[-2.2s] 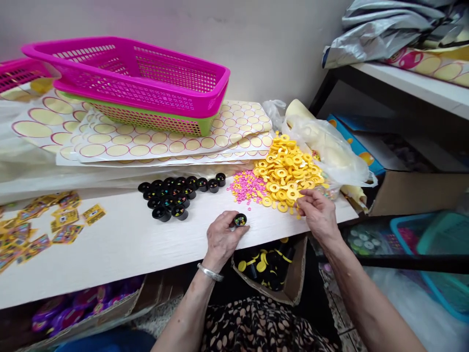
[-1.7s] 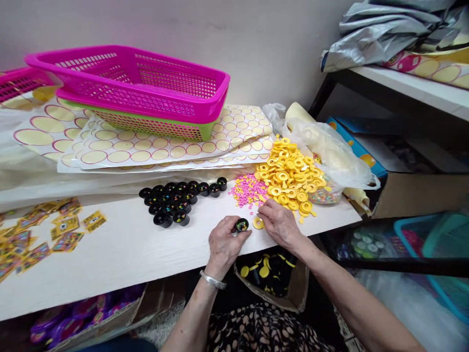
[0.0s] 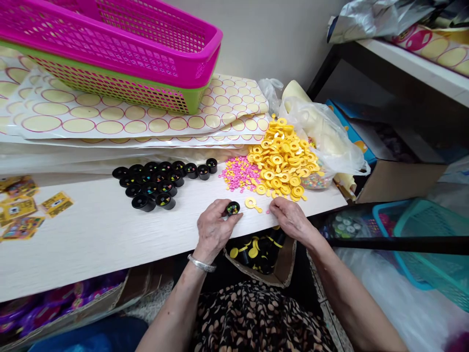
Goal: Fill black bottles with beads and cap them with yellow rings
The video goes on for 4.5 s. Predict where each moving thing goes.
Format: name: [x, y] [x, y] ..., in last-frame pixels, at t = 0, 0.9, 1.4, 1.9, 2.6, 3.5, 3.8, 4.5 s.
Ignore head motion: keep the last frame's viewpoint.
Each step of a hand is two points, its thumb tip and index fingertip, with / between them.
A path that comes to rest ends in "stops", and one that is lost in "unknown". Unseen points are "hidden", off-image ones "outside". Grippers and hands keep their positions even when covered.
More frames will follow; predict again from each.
yellow ring cap with tab: [251, 203] [251, 203] [251, 203] [251, 203] [250, 203] [235, 240] [234, 230] [233, 208]
left hand: [239, 213]/[235, 206] [238, 214]/[235, 207] [239, 214]/[236, 207] [234, 216]/[236, 209] [239, 215]/[235, 207] [241, 238]/[238, 230] [237, 225]/[235, 216] [227, 202]/[231, 206]
right hand: [271, 208]/[270, 214] [274, 207]/[270, 211] [265, 205]/[262, 208] [234, 207]/[232, 213] [255, 205]/[254, 204] [243, 253]/[240, 249] [234, 239]/[229, 235] [232, 211]/[234, 213]

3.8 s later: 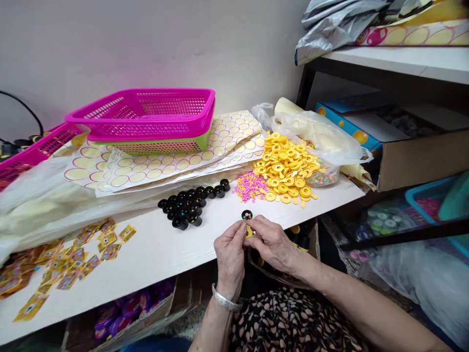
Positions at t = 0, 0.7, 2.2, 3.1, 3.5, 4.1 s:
small black bottle: [247, 215] [245, 217] [248, 224] [249, 219] [250, 218] [273, 222]
yellow ring cap with tab: [249, 232] [248, 215] [250, 220] [265, 206] [266, 206] [270, 202]
left hand: [248, 226]/[247, 220] [241, 210]/[246, 213] [248, 209]/[250, 214] [254, 224]/[251, 216] [257, 225]/[251, 215] [278, 225]/[275, 212]
right hand: [248, 238]/[244, 235] [247, 217]/[249, 219] [248, 211]/[247, 210] [267, 203]/[266, 202] [268, 203]/[265, 203] [289, 196]/[271, 205]

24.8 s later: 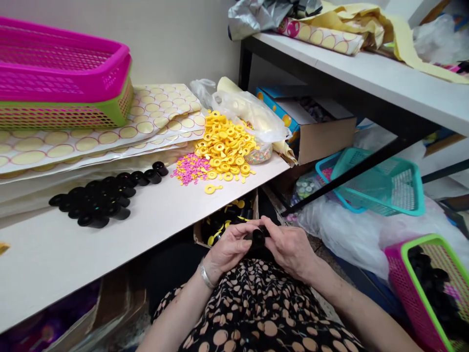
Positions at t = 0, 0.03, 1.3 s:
small black bottle: [255, 238] [253, 236] [249, 227]
left hand: [252, 245]/[260, 232] [249, 243]/[258, 231] [252, 231]/[256, 222]

